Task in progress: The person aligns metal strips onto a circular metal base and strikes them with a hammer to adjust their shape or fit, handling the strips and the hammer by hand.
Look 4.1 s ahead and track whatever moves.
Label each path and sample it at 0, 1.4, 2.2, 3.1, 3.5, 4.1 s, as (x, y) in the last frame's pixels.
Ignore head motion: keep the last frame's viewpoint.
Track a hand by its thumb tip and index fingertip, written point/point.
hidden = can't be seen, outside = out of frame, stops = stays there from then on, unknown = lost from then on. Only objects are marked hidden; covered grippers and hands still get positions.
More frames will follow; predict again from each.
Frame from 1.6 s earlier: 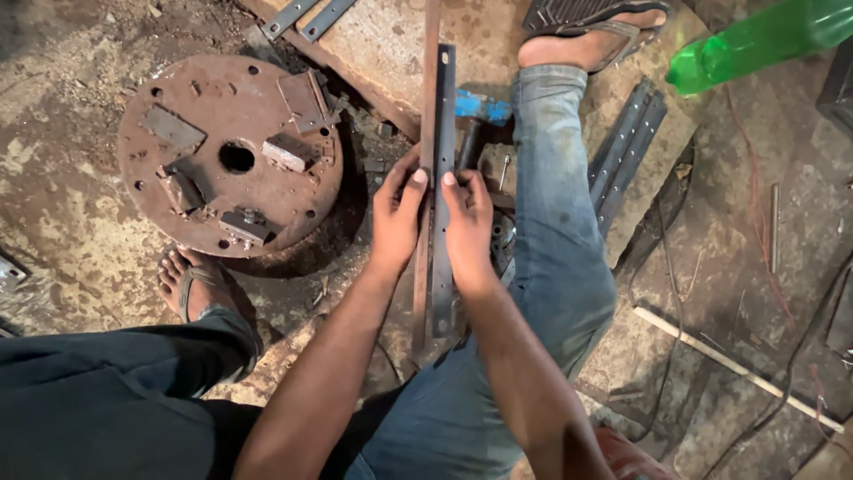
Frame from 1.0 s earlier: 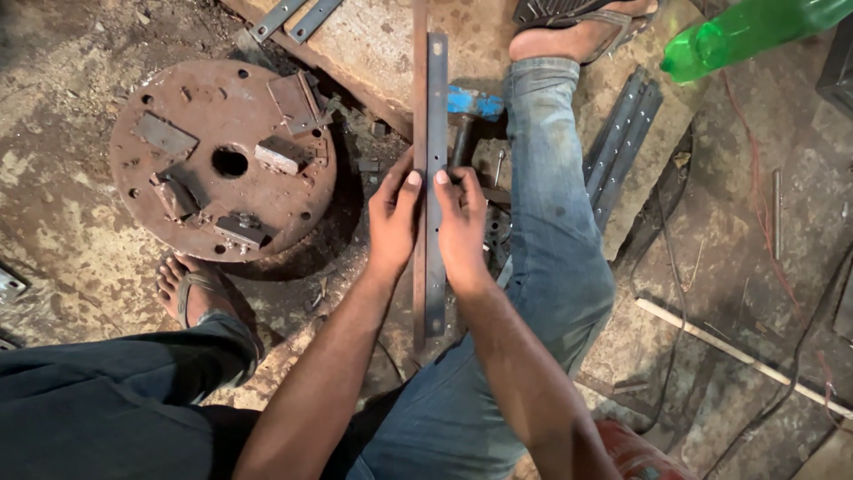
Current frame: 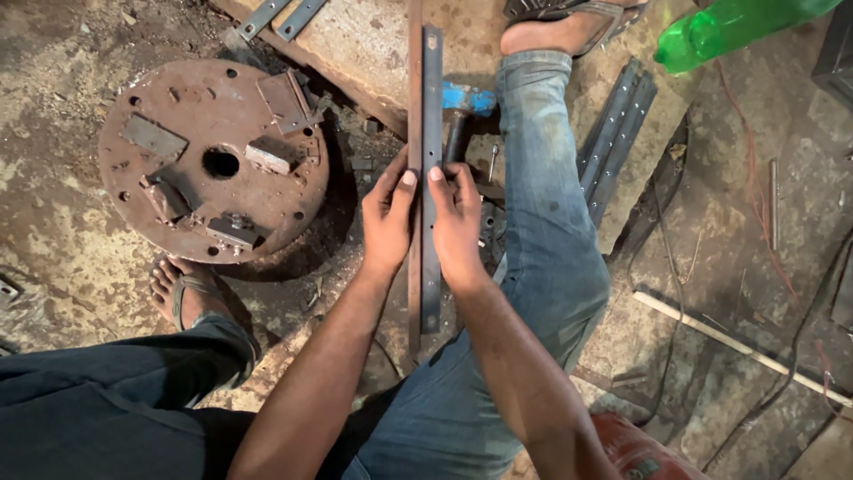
right hand: (434, 172)/(431, 178) (435, 176)/(435, 158) stops

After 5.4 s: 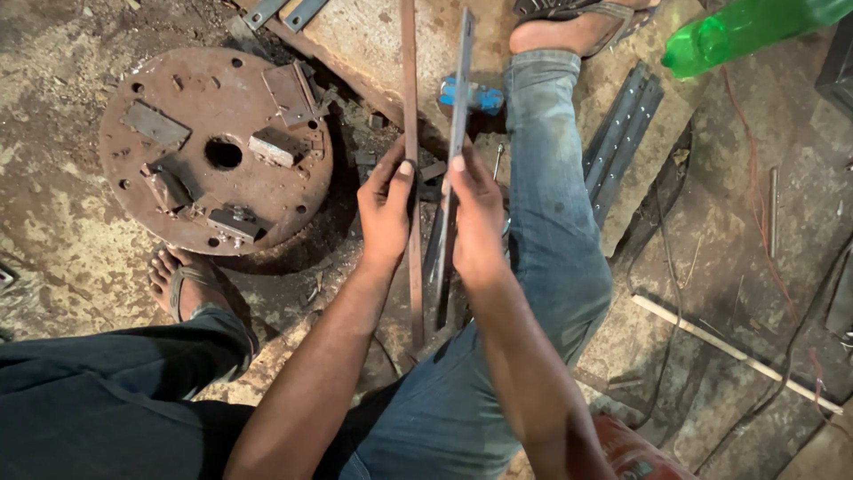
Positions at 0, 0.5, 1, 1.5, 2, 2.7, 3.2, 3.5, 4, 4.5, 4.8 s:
gray perforated metal strip: (452, 167) (438, 179) (439, 177) (419, 178) (397, 190) (367, 195) (283, 180) (261, 177) (257, 169) (253, 185) (265, 191)
long rusty metal bar: (412, 157) (421, 163) (422, 161) (399, 162) (379, 178) (350, 239) (373, 231) stops
blue-headed hammer: (471, 120) (471, 120) (471, 120) (471, 120) (471, 120) (471, 120) (471, 120) (471, 120) (468, 108) (294, 174) (268, 207)
left hand: (408, 166)/(405, 140) (416, 171)/(413, 142) (417, 173)/(413, 144) (397, 173)/(391, 145) (375, 183)/(369, 155) (339, 234)/(337, 227) (270, 260)/(262, 266) (232, 245)/(240, 250) (237, 245)/(225, 250) (236, 251)/(226, 256) (231, 262)/(229, 258)
right hand: (463, 161)/(457, 135) (443, 165)/(448, 140) (444, 163)/(449, 138) (419, 168)/(425, 137) (394, 184)/(400, 150) (364, 181)/(373, 178) (275, 193)/(293, 183) (372, 149)/(392, 130) (459, 152)/(471, 151) (318, 234)/(333, 243) (303, 252)/(324, 244)

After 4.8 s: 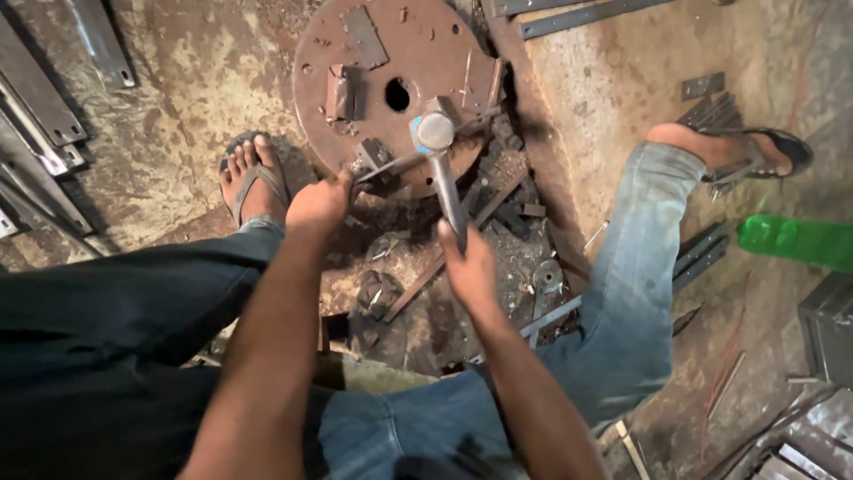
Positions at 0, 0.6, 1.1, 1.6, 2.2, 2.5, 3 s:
gray perforated metal strip: (413, 155) (407, 143) (406, 146) (426, 140) (428, 142) (432, 120) (432, 123)
blue-headed hammer: (443, 176) (485, 172) (471, 161) (463, 164) (452, 184) (432, 176) (452, 179)
left hand: (344, 187)/(340, 182) (336, 185)/(332, 184) (334, 191)/(326, 189) (347, 174)/(343, 171) (358, 173)/(355, 164) (360, 162)/(357, 163) (353, 168)/(349, 170)
right hand: (442, 230)/(449, 233) (467, 224)/(467, 239) (464, 212)/(466, 219) (457, 210)/(458, 225) (447, 234)/(449, 241) (435, 225)/(442, 235) (450, 229)/(453, 229)

